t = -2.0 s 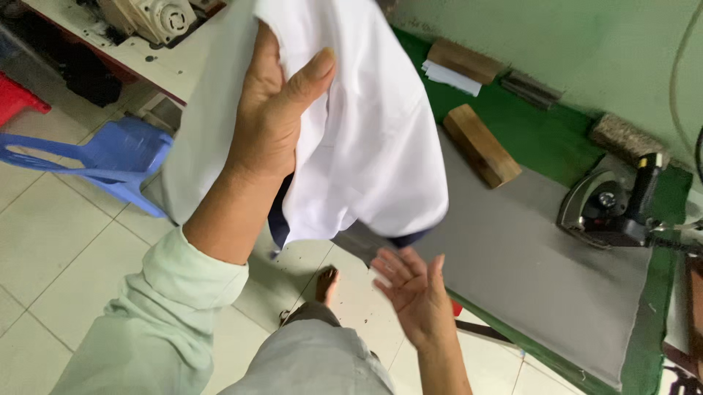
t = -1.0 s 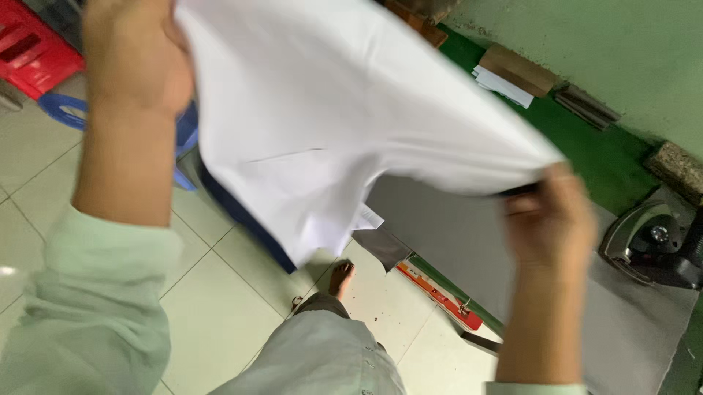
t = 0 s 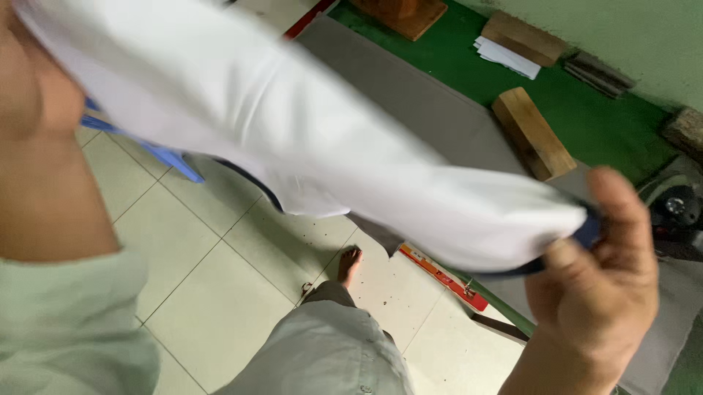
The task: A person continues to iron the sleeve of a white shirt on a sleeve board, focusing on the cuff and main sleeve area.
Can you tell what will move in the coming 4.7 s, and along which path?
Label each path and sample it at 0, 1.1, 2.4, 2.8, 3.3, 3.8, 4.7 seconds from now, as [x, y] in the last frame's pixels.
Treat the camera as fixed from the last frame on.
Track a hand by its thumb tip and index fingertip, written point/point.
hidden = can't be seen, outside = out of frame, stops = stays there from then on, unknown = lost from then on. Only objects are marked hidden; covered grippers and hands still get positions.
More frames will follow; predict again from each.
white shirt with navy trim: [302, 137] [406, 126] [395, 129] [392, 130] [398, 124] stops
left hand: [39, 51]/[29, 37] [467, 55]/[462, 47] [464, 185]/[452, 201] [469, 190]/[457, 201] [451, 176]/[451, 196] [456, 185]/[451, 205] [476, 209]/[467, 215]
right hand: [534, 246]/[574, 189] [524, 189]/[520, 198] [505, 199]/[519, 208] [526, 180]/[531, 191] [505, 225]/[504, 215] [486, 200]/[486, 218] [481, 208]/[482, 223]

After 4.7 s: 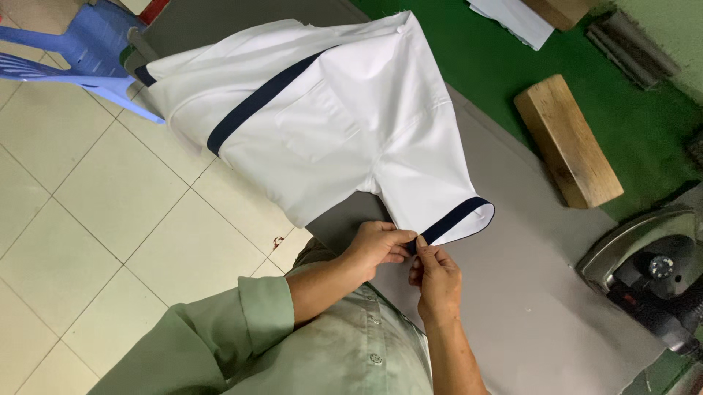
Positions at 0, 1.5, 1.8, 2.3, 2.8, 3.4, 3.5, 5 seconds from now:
left hand: [417, 238]/[408, 240] [392, 244]/[389, 241] [393, 243]/[388, 240] [397, 246]/[387, 246] [364, 190]/[357, 199] [369, 194]/[352, 206] [368, 194]/[350, 208] [388, 228]/[384, 227]
right hand: [420, 243]/[417, 261] [501, 226]/[501, 239] [469, 227]/[481, 225] [392, 278]/[391, 245] [381, 296]/[394, 254] [392, 256]/[392, 252] [395, 251]/[391, 245] [399, 253]/[406, 251]

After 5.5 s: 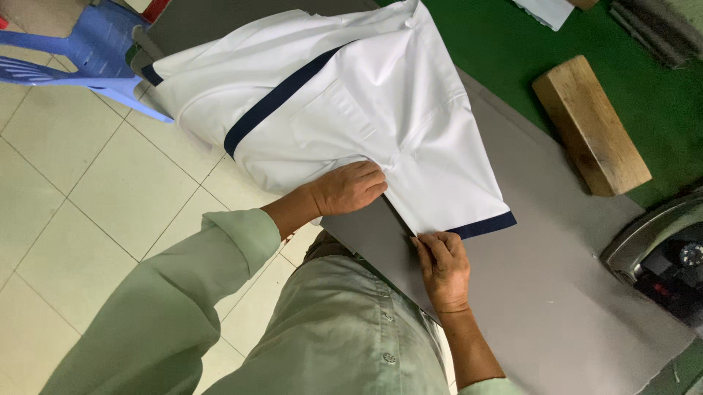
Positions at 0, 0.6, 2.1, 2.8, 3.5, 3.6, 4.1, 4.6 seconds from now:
black steam iron: [668, 261] [668, 261] [668, 261] [681, 288] [453, 248] [448, 247] [456, 258] [478, 289]
left hand: [382, 189]/[378, 194] [397, 258]/[409, 239] [402, 276]/[421, 248] [413, 274]/[418, 247] [409, 261]/[409, 239] [396, 238]/[395, 228] [380, 182]/[372, 187] [411, 261]/[412, 245]
right hand: [417, 244]/[421, 241] [400, 267]/[408, 245] [493, 223]/[500, 211] outside [445, 221]/[466, 239] [439, 224]/[463, 239] [450, 239]/[473, 253] [478, 273]/[500, 296]

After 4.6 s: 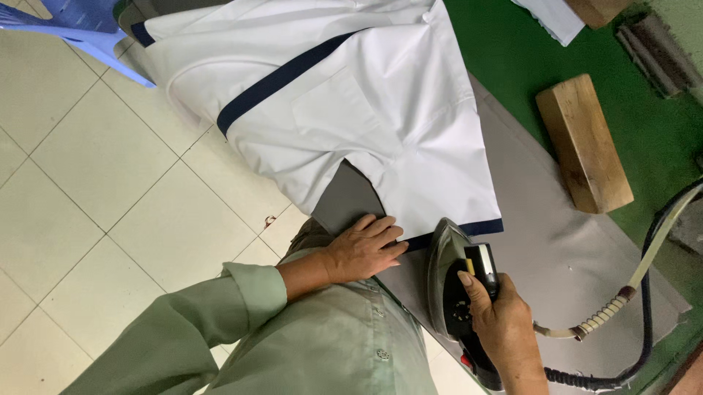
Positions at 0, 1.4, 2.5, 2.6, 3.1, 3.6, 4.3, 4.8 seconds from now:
black steam iron: [466, 298] [422, 207] [423, 193] [423, 192] [422, 193] [412, 212] [412, 220] [430, 211]
left hand: [400, 263]/[404, 248] [395, 277]/[405, 254] [365, 170]/[357, 180] [366, 170]/[356, 178] [354, 217]/[344, 219] [407, 287]/[417, 259] [399, 296]/[420, 276] [395, 292]/[416, 278]
right hand: [466, 282]/[484, 305] [401, 240]/[404, 230] [410, 218]/[409, 209] [408, 215]/[406, 207] [404, 216]/[400, 211] [387, 233]/[389, 224] [380, 243]/[386, 233] [402, 230]/[406, 219]

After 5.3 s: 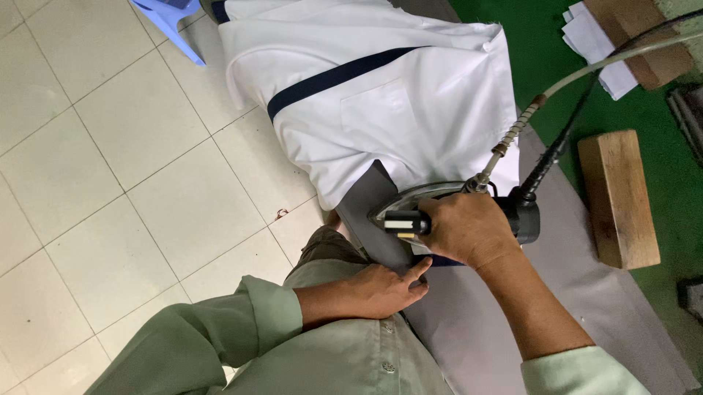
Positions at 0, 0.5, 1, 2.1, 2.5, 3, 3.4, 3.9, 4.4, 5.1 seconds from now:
white shirt with navy trim: [376, 113] [376, 113] [376, 113] [376, 113] [376, 113] [376, 113] [373, 115] [378, 113] [524, 72] [524, 72]
black steam iron: [456, 217] [457, 209] [446, 222] [464, 217] [448, 221] [468, 233] [453, 287] [441, 266] [480, 255] [502, 288]
left hand: [405, 299]/[423, 291] [401, 296]/[421, 289] [407, 304]/[425, 288] [401, 299]/[415, 289] [401, 301]/[418, 291] [382, 292]/[376, 292] [389, 193]/[380, 187] [402, 184]/[387, 197] [479, 205]/[506, 193] [445, 226]/[472, 190]
right hand: [422, 238]/[430, 226] [419, 236]/[430, 225] [411, 248]/[419, 241] [424, 243]/[442, 223] [423, 243]/[425, 232] [433, 255]/[442, 249] [427, 289]/[453, 282] [421, 248]/[445, 269] [503, 231]/[494, 256] [520, 275]/[511, 290]

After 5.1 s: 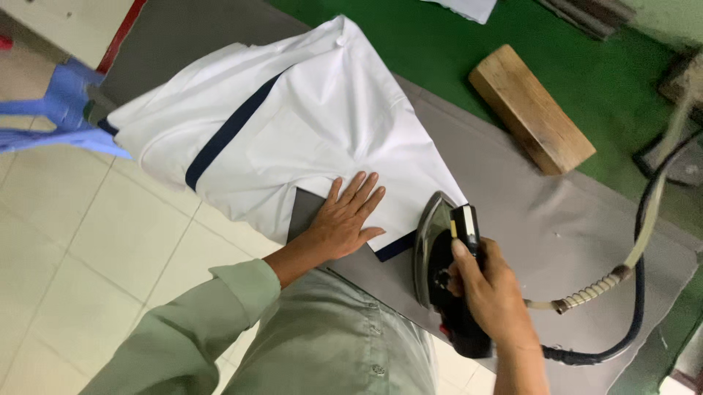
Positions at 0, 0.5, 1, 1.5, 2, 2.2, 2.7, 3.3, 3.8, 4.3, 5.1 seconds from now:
white shirt with navy trim: [302, 143] [317, 159] [322, 182] [321, 180] [325, 175] [322, 171] [315, 161] stops
black steam iron: [453, 272] [388, 249] [426, 216] [427, 198] [439, 195] [427, 200] [395, 210] [388, 208] [392, 200] [392, 180] [395, 180]
left hand: [385, 237]/[386, 195] [402, 148]/[415, 122] [418, 148]/[410, 133] [414, 141]/[404, 132] [400, 142]/[397, 124] [392, 132]/[389, 118] [393, 129]/[390, 116] [391, 130]/[389, 119] [394, 125]/[391, 113] [398, 115]/[390, 111] [379, 138]/[383, 123]
right hand: [459, 253]/[463, 268] [416, 227]/[409, 248] [473, 197]/[457, 215] [477, 176]/[457, 196] [491, 175]/[471, 200] [473, 170]/[454, 199] [430, 177]/[409, 203] [423, 174]/[400, 201] [416, 161]/[402, 191] [405, 143]/[403, 171] [411, 137]/[408, 170]

